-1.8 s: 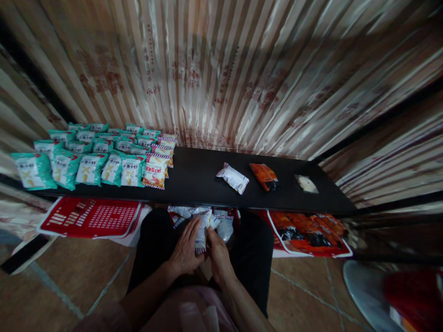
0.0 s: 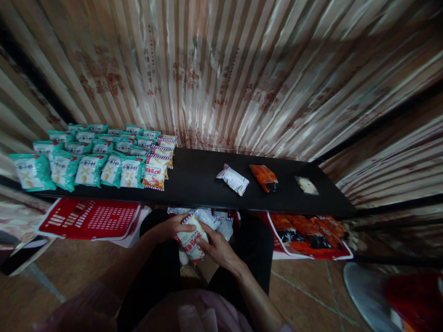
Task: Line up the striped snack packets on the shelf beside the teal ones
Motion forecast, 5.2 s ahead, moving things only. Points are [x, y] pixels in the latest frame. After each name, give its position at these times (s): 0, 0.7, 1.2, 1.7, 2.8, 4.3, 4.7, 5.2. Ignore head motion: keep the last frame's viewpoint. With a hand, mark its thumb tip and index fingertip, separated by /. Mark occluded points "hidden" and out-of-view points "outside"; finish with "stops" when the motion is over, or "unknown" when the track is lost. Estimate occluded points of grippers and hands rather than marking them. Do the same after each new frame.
striped-edge snack packet: [192, 236] [196, 217] [198, 204] [201, 185] [195, 167] [189, 148] [187, 145] [185, 145]
left hand: [196, 229]/[200, 223] [194, 202]/[196, 204] [194, 189]/[194, 193] [198, 187]/[196, 187] [191, 168]/[190, 169] [186, 162]/[186, 154] stops
right hand: [197, 239]/[193, 223] [202, 216]/[200, 213] [204, 202]/[204, 201] [205, 183]/[204, 184] [197, 171]/[197, 170] [191, 154]/[191, 156] [190, 151]/[195, 149] [189, 151]/[193, 146]

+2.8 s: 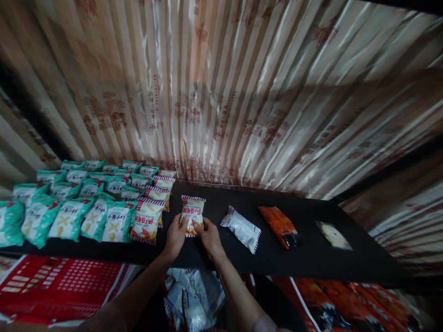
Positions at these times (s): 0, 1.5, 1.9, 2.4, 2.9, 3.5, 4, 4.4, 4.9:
striped-edge snack packet: [192, 214] [187, 186] [185, 183] [183, 183] [181, 186] stops
left hand: [188, 217]/[187, 216] [183, 204]/[183, 193] [184, 201]/[183, 191] [183, 201]/[183, 191] [188, 209]/[189, 199] [193, 236]/[196, 224] [193, 250]/[194, 237] [192, 268]/[195, 252] [198, 301]/[202, 280]
right hand: [195, 222]/[194, 217] [189, 194]/[189, 195] [188, 191]/[193, 187] [187, 191]/[191, 184] [193, 199]/[193, 193] [199, 224]/[193, 217] [199, 240]/[192, 232] [198, 256]/[189, 248] [202, 292]/[191, 280]

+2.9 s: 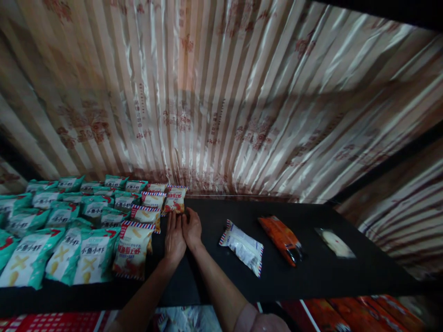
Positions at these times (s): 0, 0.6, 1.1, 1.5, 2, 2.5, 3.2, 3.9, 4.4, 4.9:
left hand: [181, 227]/[182, 215] [188, 260]/[191, 244] [189, 280]/[190, 262] [189, 304]/[192, 281] outside/[201, 320] outside outside outside outside outside
right hand: [186, 215]/[186, 208] [194, 246]/[187, 237] [195, 267]/[187, 257] [195, 289]/[184, 278] outside/[188, 325] outside/[209, 309] outside/[212, 317] outside outside outside

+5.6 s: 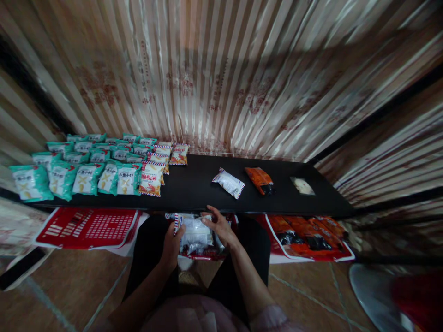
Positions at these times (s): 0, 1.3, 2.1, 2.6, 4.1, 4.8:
striped-edge snack packet: [194, 231] [191, 227] [194, 230] [195, 235] [191, 242] [193, 234]
left hand: [185, 225]/[184, 222] [179, 229]/[171, 218] [189, 240]/[198, 231] [196, 257]/[196, 231] [192, 232]/[192, 234] [191, 221]/[191, 220]
right hand: [203, 219]/[206, 207] [200, 216]/[201, 218] [197, 217]/[198, 219] [196, 219]/[199, 222] [196, 226]/[193, 238] [194, 225]/[191, 226]

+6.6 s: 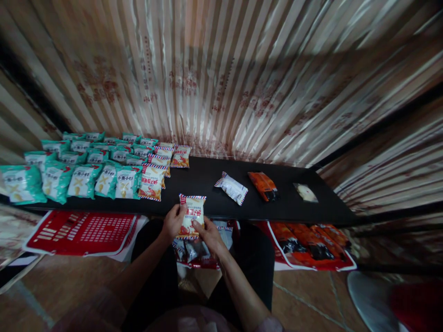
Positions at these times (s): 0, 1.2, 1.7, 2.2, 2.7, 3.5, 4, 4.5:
striped-edge snack packet: [191, 216] [190, 185] [189, 174] [187, 165] [186, 158] [183, 157] stops
left hand: [187, 205]/[187, 211] [182, 189]/[182, 189] [181, 185]/[180, 180] [183, 185]/[182, 174] [183, 180]/[183, 170] stops
right hand: [193, 221]/[191, 217] [191, 195]/[192, 194] [192, 184]/[191, 183] [189, 176]/[190, 175] [188, 170]/[189, 169] [186, 169]/[186, 168] [187, 169]/[190, 160] [187, 169]/[191, 160]

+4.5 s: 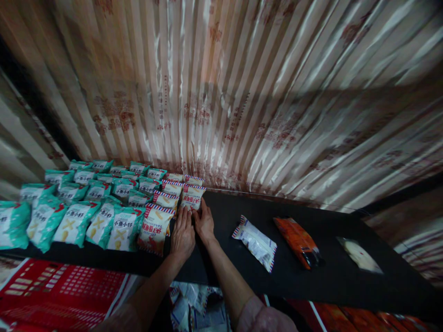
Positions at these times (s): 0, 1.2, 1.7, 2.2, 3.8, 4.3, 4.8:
striped-edge snack packet: [210, 320] [210, 320] [210, 320] hidden [198, 328] outside outside
left hand: [189, 227]/[191, 212] [198, 258]/[201, 244] [203, 290]/[208, 272] [202, 328]/[208, 309] [186, 323]/[192, 298] outside/[201, 309] outside
right hand: [196, 211]/[202, 199] [204, 249]/[197, 240] [207, 278]/[199, 265] [207, 314]/[197, 299] [212, 305]/[214, 310] [226, 308]/[225, 306] [225, 314]/[223, 313]

